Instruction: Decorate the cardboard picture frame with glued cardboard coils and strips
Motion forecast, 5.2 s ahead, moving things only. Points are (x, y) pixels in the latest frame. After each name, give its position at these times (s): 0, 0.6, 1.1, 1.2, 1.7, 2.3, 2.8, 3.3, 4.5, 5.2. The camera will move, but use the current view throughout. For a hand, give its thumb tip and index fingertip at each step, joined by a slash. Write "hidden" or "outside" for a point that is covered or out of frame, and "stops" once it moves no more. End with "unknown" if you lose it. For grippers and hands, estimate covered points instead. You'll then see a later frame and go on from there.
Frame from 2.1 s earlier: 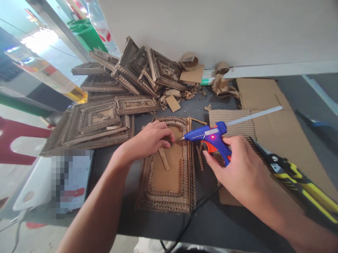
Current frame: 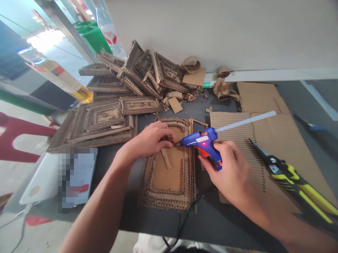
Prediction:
blue hot glue gun: (205, 141) (221, 130) (239, 129) (249, 131) (258, 132) (281, 141) stops
short cardboard strip: (166, 159) (166, 159) (166, 159) (166, 159) (166, 159) (176, 157) (192, 141) (204, 111) (212, 119) (212, 109)
left hand: (173, 144)/(173, 144) (171, 143)/(173, 145) (160, 138)/(161, 140) (161, 144)/(158, 145) (163, 158)/(159, 153) (171, 157)/(175, 157) (190, 143)/(190, 141) (199, 112)/(200, 112) (207, 119)/(209, 125) (205, 107)/(207, 106)
right hand: (204, 155)/(210, 151) (216, 146)/(229, 139) (228, 142)/(242, 135) (236, 141)/(256, 135) (244, 142)/(260, 136) (230, 149)/(231, 152) (201, 146)/(198, 146) (216, 112)/(213, 122) (209, 120)/(213, 124) (212, 106)/(205, 102)

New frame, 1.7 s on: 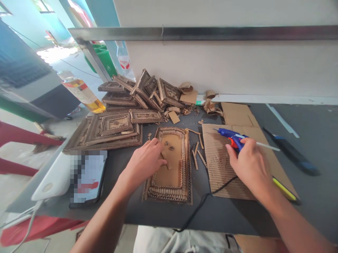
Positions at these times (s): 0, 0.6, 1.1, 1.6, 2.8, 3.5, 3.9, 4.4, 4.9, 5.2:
short cardboard strip: (166, 161) (175, 159) (188, 142) (196, 121) (202, 127) (202, 120) (196, 120) stops
left hand: (164, 160)/(161, 155) (172, 158)/(175, 159) (187, 143)/(187, 141) (194, 122)/(194, 122) (198, 126)/(200, 130) (197, 118)/(198, 118) (193, 121)/(197, 121) (198, 122)/(201, 123) (200, 122)/(203, 121) (197, 120)/(199, 121)
right hand: (228, 147)/(239, 142) (216, 149)/(217, 151) (195, 144)/(193, 145) (204, 122)/(203, 128) (200, 127)/(203, 130) (201, 118)/(197, 115) (198, 119)/(194, 119) (200, 118)/(195, 119) stops

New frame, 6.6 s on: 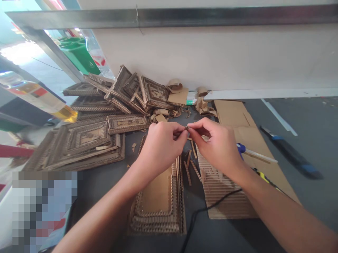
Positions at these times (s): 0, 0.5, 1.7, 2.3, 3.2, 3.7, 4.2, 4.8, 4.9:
short cardboard strip: (187, 129) (188, 126) (191, 125) (192, 124) (187, 125) (191, 127) (192, 126) (195, 126) (194, 125)
left hand: (185, 133)/(188, 139) (186, 129)/(188, 137) (190, 130)/(193, 127) (192, 134)/(193, 122) (187, 128)/(180, 126) (187, 130)/(186, 124) (187, 130)/(187, 124) (190, 133)/(192, 124) (189, 131)/(192, 125)
right hand: (190, 130)/(188, 130) (191, 130)/(188, 130) (191, 128)/(193, 127) (196, 126)/(196, 129) (192, 129)/(187, 128) (192, 131)/(198, 128) (194, 129)/(198, 129) (196, 127)/(204, 127) (197, 126)/(204, 127)

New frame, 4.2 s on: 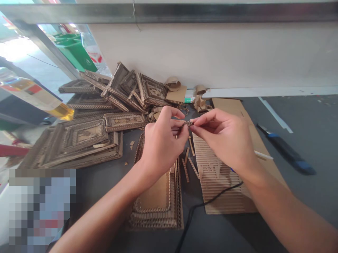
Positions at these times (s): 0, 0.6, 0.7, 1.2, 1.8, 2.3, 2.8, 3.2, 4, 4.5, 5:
short cardboard strip: (189, 124) (191, 123) (191, 122) (191, 121) (195, 123) (195, 122) (195, 120) (195, 121) (193, 121) (191, 124) (191, 149)
left hand: (184, 128)/(184, 121) (187, 130)/(189, 122) (186, 129)/(189, 122) (185, 125)/(188, 115) (195, 129)/(198, 122) (193, 130)/(195, 119) (186, 123)/(192, 124) (185, 121)/(195, 125) (187, 120)/(189, 116) (189, 126)/(178, 122) (193, 152)/(187, 155)
right hand: (191, 127)/(195, 126) (193, 124)/(200, 124) (193, 123)/(201, 124) (197, 123)/(200, 125) (199, 122)/(202, 119) (199, 123)/(201, 115) (200, 123)/(200, 118) (200, 123)/(198, 119) (200, 125)/(203, 121) (201, 131)/(202, 125) (199, 158)/(204, 157)

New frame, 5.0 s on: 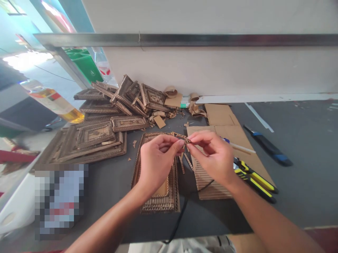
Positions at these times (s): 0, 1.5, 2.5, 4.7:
yellow and black scissors: (245, 171) (245, 171) (245, 171) (235, 144)
short cardboard strip: (183, 138) (180, 148) (169, 155) (176, 140)
left hand: (185, 141)/(180, 144) (178, 154)/(179, 150) (169, 159)/(169, 155) (178, 149)/(174, 145)
right hand: (190, 146)/(192, 143) (276, 159)/(282, 156) (266, 180)/(264, 176) (203, 158)/(206, 167)

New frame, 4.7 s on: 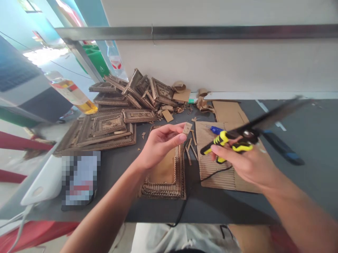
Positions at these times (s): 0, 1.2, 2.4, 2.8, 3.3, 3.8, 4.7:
yellow and black scissors: (246, 136) (213, 137) (190, 154) (191, 158) (191, 155) (190, 153) (191, 151)
short cardboard strip: (187, 129) (184, 143) (177, 135) (175, 132) (177, 133) (176, 133) (180, 130)
left hand: (189, 137)/(185, 134) (185, 146)/(183, 149) (179, 139)/(177, 141) (180, 141)/(175, 141) (183, 139)/(177, 141) (182, 136)/(178, 140) (186, 134)/(181, 137)
right hand: (212, 148)/(214, 158) (207, 147)/(211, 154) (188, 164)/(183, 154) (186, 166)/(182, 166) (184, 162)/(185, 168) (184, 159)/(182, 166) (184, 158)/(189, 169)

